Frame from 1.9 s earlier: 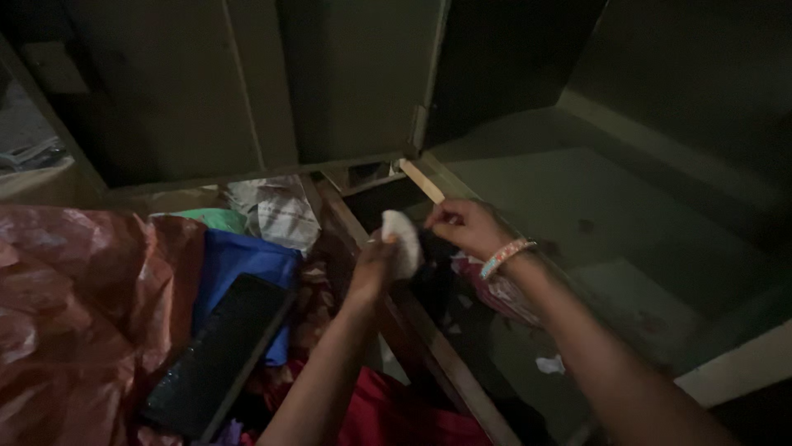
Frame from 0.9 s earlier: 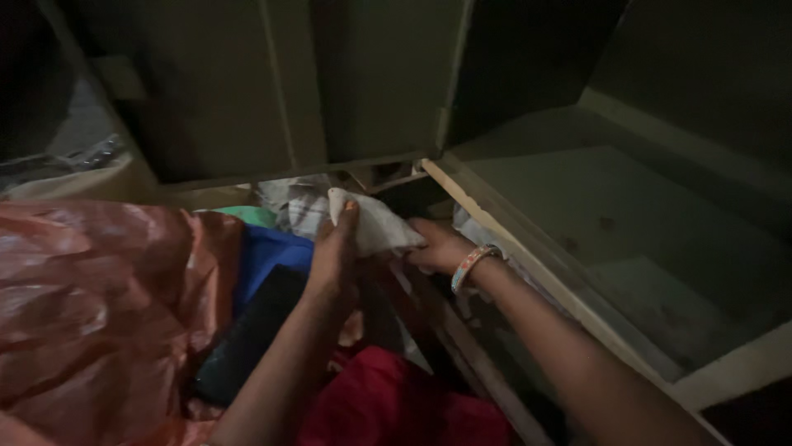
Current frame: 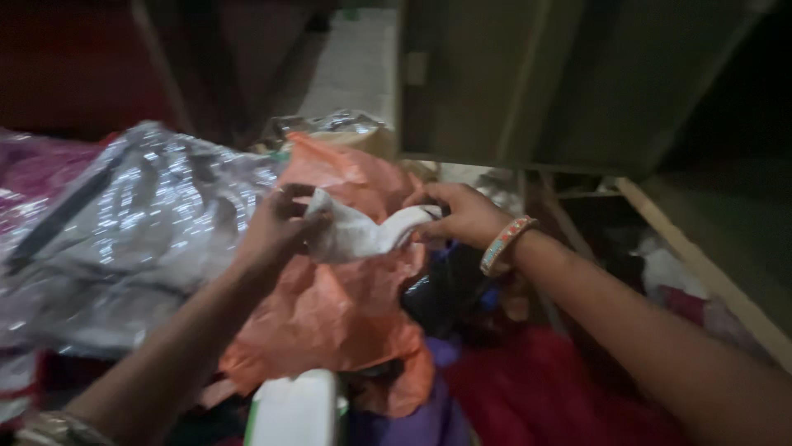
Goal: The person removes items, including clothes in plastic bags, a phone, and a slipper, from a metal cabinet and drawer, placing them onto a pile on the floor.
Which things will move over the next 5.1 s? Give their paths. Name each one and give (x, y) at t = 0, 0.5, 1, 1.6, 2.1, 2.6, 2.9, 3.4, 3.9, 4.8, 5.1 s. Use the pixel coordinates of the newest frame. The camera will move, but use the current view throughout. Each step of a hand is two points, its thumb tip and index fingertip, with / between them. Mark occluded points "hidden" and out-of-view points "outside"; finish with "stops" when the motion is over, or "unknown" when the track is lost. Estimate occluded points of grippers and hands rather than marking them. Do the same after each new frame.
white sock: (361, 237) (20, 338) outside outside outside hidden outside stops
left hand: (326, 213)/(322, 195) outside outside outside outside unknown
right hand: (422, 236)/(411, 213) outside outside outside outside outside outside outside outside (219, 246)/(237, 227) (350, 229)/(351, 217)

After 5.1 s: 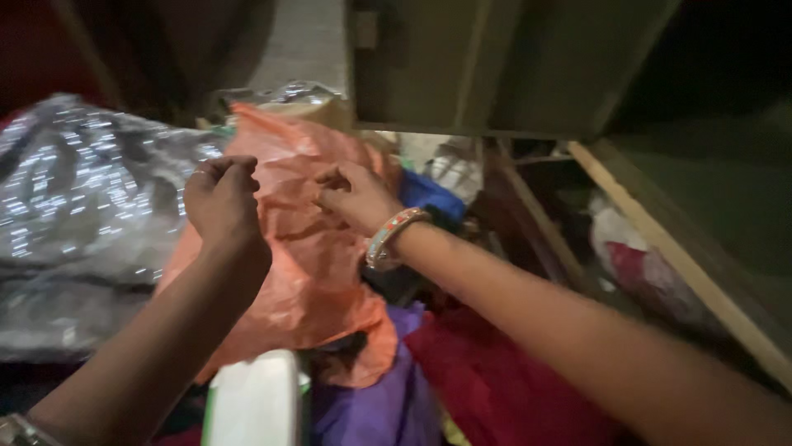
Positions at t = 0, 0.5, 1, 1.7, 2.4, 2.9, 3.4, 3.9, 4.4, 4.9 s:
black sock: hidden hidden (574, 241) (593, 227) (466, 165) (337, 195) (114, 257) outside outside outside
left hand: (246, 168)/(249, 161) (443, 180)/(443, 182) (541, 230)/(545, 224) (533, 224)/(532, 227) (447, 153)/(441, 152) (306, 183)/(305, 178) (64, 234)/(72, 226) outside outside outside
right hand: (317, 193)/(317, 181) (506, 189)/(496, 186) (592, 252)/(586, 249) (594, 238)/(600, 233) (524, 186)/(508, 165) (402, 206)/(404, 222) (219, 303)/(213, 277) outside outside outside

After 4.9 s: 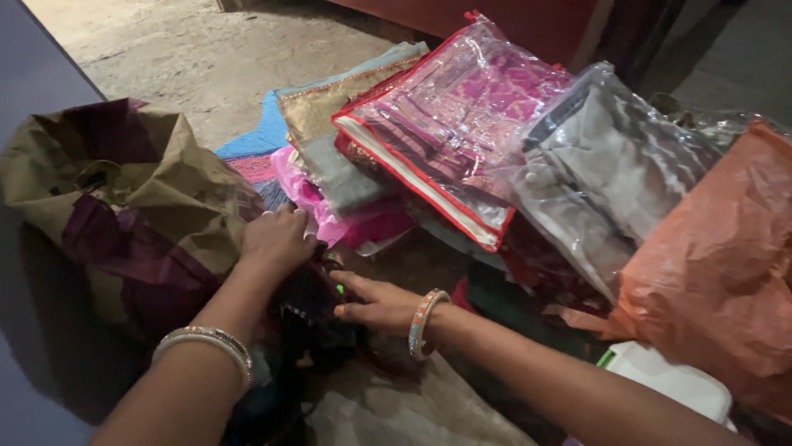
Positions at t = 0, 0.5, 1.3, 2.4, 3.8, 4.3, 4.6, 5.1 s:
black sock: (304, 287) (329, 282) hidden hidden hidden hidden hidden hidden
left hand: (312, 235)/(302, 221) (403, 197)/(393, 198) (663, 202)/(638, 196) outside outside outside outside outside
right hand: (340, 312)/(333, 272) (410, 254)/(417, 209) (631, 203)/(689, 159) outside outside outside outside outside

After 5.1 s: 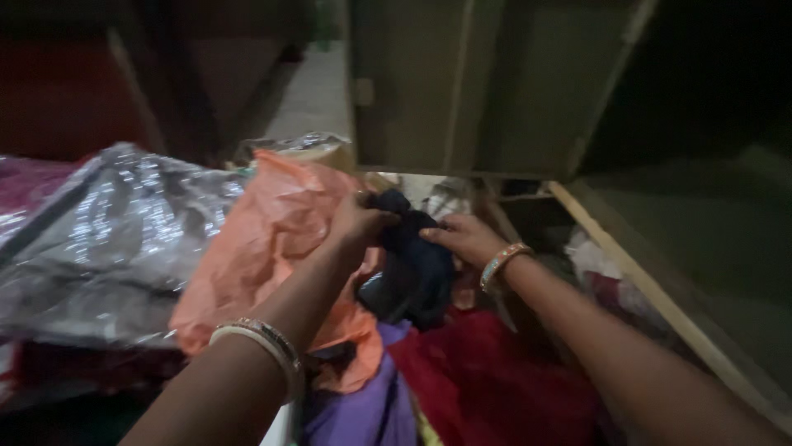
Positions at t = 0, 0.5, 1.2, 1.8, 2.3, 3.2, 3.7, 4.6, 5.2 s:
navy blue sock: (418, 254) (238, 286) outside outside outside outside outside hidden hidden
left hand: (396, 218)/(395, 206) (209, 246)/(209, 229) outside outside outside outside outside (278, 247)/(270, 217) (442, 240)/(439, 227)
right hand: (427, 235)/(430, 240) (246, 263)/(263, 266) outside outside outside outside outside (292, 230)/(289, 207) (490, 241)/(490, 237)

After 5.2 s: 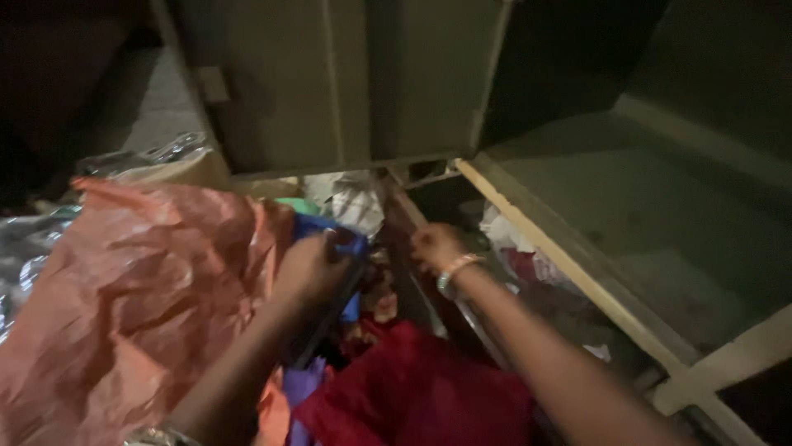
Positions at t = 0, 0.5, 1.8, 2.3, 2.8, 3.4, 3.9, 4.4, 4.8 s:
small maroon cloth pouch: hidden hidden hidden (472, 206) (408, 180) (177, 241) outside outside outside
left hand: (351, 262)/(346, 243) (449, 257)/(446, 245) (450, 229)/(443, 226) (476, 216)/(468, 222) (406, 233)/(386, 197) (190, 244)/(191, 252) outside/(40, 288) outside/(32, 314) (32, 283)/(56, 298)
right hand: (411, 244)/(411, 239) (485, 246)/(485, 245) (473, 227)/(468, 219) (480, 192)/(473, 195) (403, 190)/(409, 183) (230, 180)/(229, 209) outside/(5, 320) (2, 352)/(7, 338) outside

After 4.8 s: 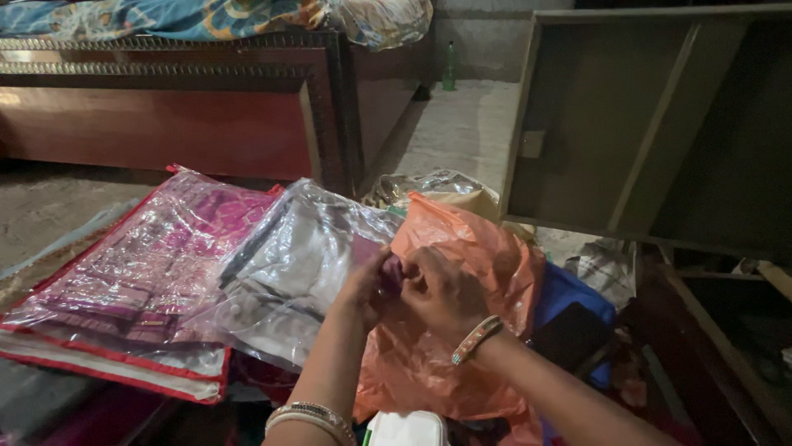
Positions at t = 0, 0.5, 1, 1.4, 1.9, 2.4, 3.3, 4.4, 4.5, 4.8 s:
small maroon cloth pouch: (380, 264) (379, 266) (375, 267) (380, 267) (375, 264) (378, 265) (363, 258) (50, 442) outside outside
left hand: (386, 247)/(394, 261) (382, 249)/(404, 261) (380, 254)/(392, 261) (384, 253)/(401, 260) (369, 244)/(372, 249) (374, 245)/(376, 251) (371, 246)/(373, 250) (57, 445)/(54, 442) outside outside
right hand: (409, 283)/(412, 270) (404, 286)/(409, 266) (397, 286)/(394, 265) (408, 270)/(409, 268) (414, 296)/(416, 286) (423, 295)/(423, 284) (394, 296)/(391, 282) outside/(48, 423) outside outside

